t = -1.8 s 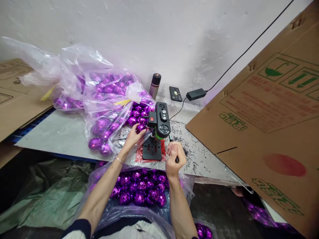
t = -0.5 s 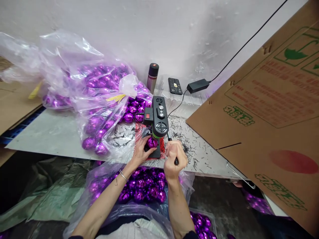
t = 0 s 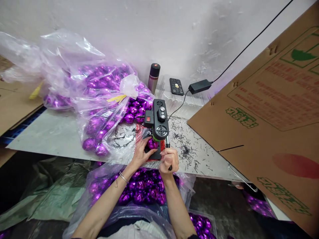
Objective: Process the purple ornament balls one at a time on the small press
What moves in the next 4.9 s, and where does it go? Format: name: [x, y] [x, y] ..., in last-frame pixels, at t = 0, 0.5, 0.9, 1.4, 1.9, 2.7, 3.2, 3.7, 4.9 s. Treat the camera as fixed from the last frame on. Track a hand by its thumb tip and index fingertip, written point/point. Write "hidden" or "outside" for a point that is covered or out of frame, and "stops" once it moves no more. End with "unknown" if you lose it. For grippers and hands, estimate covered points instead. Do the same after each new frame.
shiny purple ornament ball: [153, 144] [153, 143] [149, 166] hidden hidden hidden hidden hidden hidden
shiny purple ornament ball: [129, 118] [129, 118] [129, 118] [130, 120] [135, 139] [151, 143] [152, 144] [152, 145] [145, 167]
press lever with black handle: [169, 157] [172, 156] [173, 155] [171, 155] [173, 154] [175, 152] [169, 157] [169, 157] [172, 154]
left hand: [156, 148]/[151, 137] [156, 148]/[152, 138] [142, 148]/[139, 137] [134, 122]/[131, 114] [133, 136]/[135, 133] [154, 148]/[151, 137] [156, 149]/[152, 138] [156, 149]/[152, 138] [143, 153]/[140, 140]
right hand: [168, 157]/[161, 162] [171, 154]/[164, 161] [172, 152]/[165, 161] [171, 152]/[164, 162] [172, 150]/[165, 160] [175, 145]/[168, 157] [169, 155]/[162, 162] [169, 159]/[161, 161] [172, 150]/[165, 160]

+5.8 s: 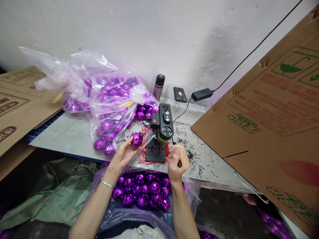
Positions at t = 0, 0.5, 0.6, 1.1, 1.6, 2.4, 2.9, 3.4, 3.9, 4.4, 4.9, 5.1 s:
shiny purple ornament ball: [137, 139] [143, 145] [145, 146] [153, 146] [154, 147] [157, 146] [158, 147] [158, 147] [154, 154] hidden hidden hidden
shiny purple ornament ball: hidden hidden hidden hidden hidden hidden hidden hidden hidden [148, 121] [144, 122] [139, 130]
left hand: [133, 135]/[139, 137] [145, 145]/[143, 135] [145, 144]/[144, 136] [156, 151]/[151, 140] [157, 152]/[155, 140] [161, 152]/[157, 141] [161, 152]/[158, 141] [161, 152]/[157, 141] [157, 162]/[154, 148] [154, 123]/[154, 121] [150, 122]/[147, 121] [140, 129]/[140, 129]
right hand: [176, 149]/[169, 160] [179, 146]/[171, 158] [179, 145]/[172, 156] [178, 145]/[172, 156] [179, 146]/[172, 157] [172, 157]/[166, 162] [172, 158]/[166, 163] [173, 160]/[165, 163] [179, 146]/[172, 157] [176, 151]/[169, 160] stops

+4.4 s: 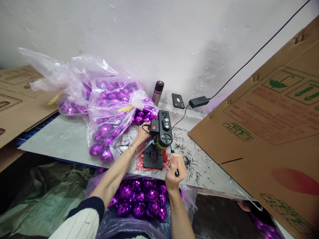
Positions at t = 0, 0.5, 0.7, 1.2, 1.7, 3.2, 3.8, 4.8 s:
shiny purple ornament ball: [147, 126] [142, 127] [138, 136] [151, 152] [154, 154] [155, 152] [156, 152] hidden
left hand: [152, 128]/[153, 126] [148, 128]/[146, 126] [138, 134]/[138, 134] [155, 158]/[150, 147] [157, 160]/[153, 148] [159, 158]/[155, 148] [161, 158]/[155, 146] [131, 127]/[133, 119]
right hand: [174, 158]/[167, 168] [174, 159]/[167, 169] [174, 158]/[167, 167] [177, 154]/[170, 165] [176, 156]/[169, 165] [171, 167]/[164, 169] [179, 157]/[170, 166] [178, 155]/[169, 166]

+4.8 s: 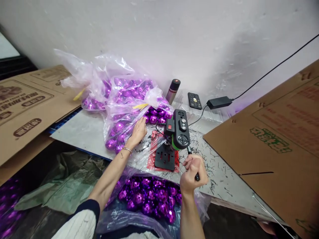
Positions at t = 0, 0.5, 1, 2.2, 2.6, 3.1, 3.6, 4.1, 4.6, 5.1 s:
shiny purple ornament ball: hidden [147, 121] [147, 136] [166, 152] [167, 152] [166, 152] [167, 153] [164, 156] hidden hidden
shiny purple ornament ball: hidden hidden [159, 126] [159, 126] [159, 126] [159, 126] [159, 126] [159, 126] [153, 128] [147, 134]
press lever with black handle: [193, 164] [192, 165] [194, 164] [196, 164] [194, 165] [187, 167] [185, 168] [197, 162] [191, 166] [191, 166]
left hand: [144, 125]/[146, 117] [150, 128]/[149, 121] [149, 137]/[147, 131] [168, 158]/[164, 147] [169, 158]/[165, 146] [169, 158]/[165, 146] [168, 158]/[165, 146] [167, 162]/[163, 150] [156, 131]/[155, 125] [152, 134]/[147, 129]
right hand: [195, 160]/[185, 170] [192, 161]/[183, 170] [194, 158]/[185, 168] [195, 158]/[186, 167] [192, 160]/[184, 168] [186, 168]/[178, 171] [185, 169]/[176, 171] [196, 157]/[187, 167] [191, 162]/[182, 172] [191, 162]/[182, 171]

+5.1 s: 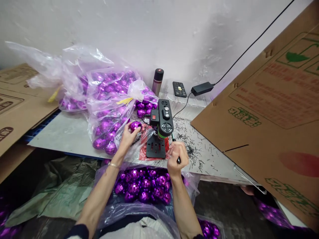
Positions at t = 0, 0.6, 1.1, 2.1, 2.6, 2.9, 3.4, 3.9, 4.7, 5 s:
shiny purple ornament ball: [135, 127] [153, 140] [157, 143] [158, 143] [157, 143] [154, 161] hidden hidden hidden hidden
shiny purple ornament ball: hidden hidden hidden hidden hidden hidden hidden [123, 119] [134, 133] [143, 138]
press lever with black handle: [176, 151] [181, 146] [179, 149] [173, 154] [179, 148] [178, 148] [177, 150] [176, 150] [177, 150] [180, 147]
left hand: [140, 127]/[135, 123] [156, 143]/[150, 136] [160, 148]/[155, 138] [160, 149]/[154, 139] [160, 148]/[155, 138] [155, 169]/[154, 155] [133, 130]/[137, 124] [127, 123]/[125, 116] [129, 125]/[136, 127] [139, 133]/[144, 134]
right hand: [176, 147]/[169, 156] [180, 138]/[173, 150] [178, 144]/[171, 154] [173, 156]/[166, 159] [179, 144]/[172, 155] [179, 143]/[172, 153] [176, 146]/[169, 156] [176, 146]/[169, 157] [176, 146]/[169, 156] [178, 141]/[173, 153]

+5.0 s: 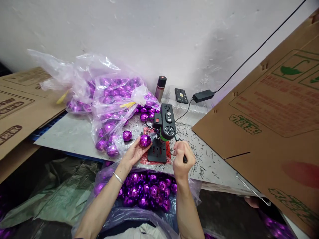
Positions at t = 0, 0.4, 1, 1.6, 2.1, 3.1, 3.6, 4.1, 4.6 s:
shiny purple ornament ball: [145, 141] [149, 143] [159, 147] [159, 147] [159, 147] hidden hidden hidden hidden
shiny purple ornament ball: [127, 136] [127, 136] [127, 136] [127, 136] [127, 136] [127, 136] [133, 133] [150, 144] [157, 147]
press lever with black handle: [181, 151] [182, 150] [182, 152] [175, 157] [175, 157] [178, 154] [178, 155] [183, 150] [182, 151]
left hand: [141, 136]/[146, 137] [149, 142]/[148, 138] [161, 152]/[157, 141] [162, 153]/[158, 141] [162, 152]/[158, 141] [140, 150]/[139, 139] [136, 137]/[132, 128] [150, 143]/[149, 139] [160, 152]/[157, 142]
right hand: [180, 145]/[174, 156] [180, 142]/[176, 156] [179, 146]/[174, 156] [174, 156]/[168, 162] [175, 159]/[168, 163] [177, 152]/[171, 161] [177, 152]/[170, 161] [181, 143]/[175, 155] [180, 145]/[175, 156]

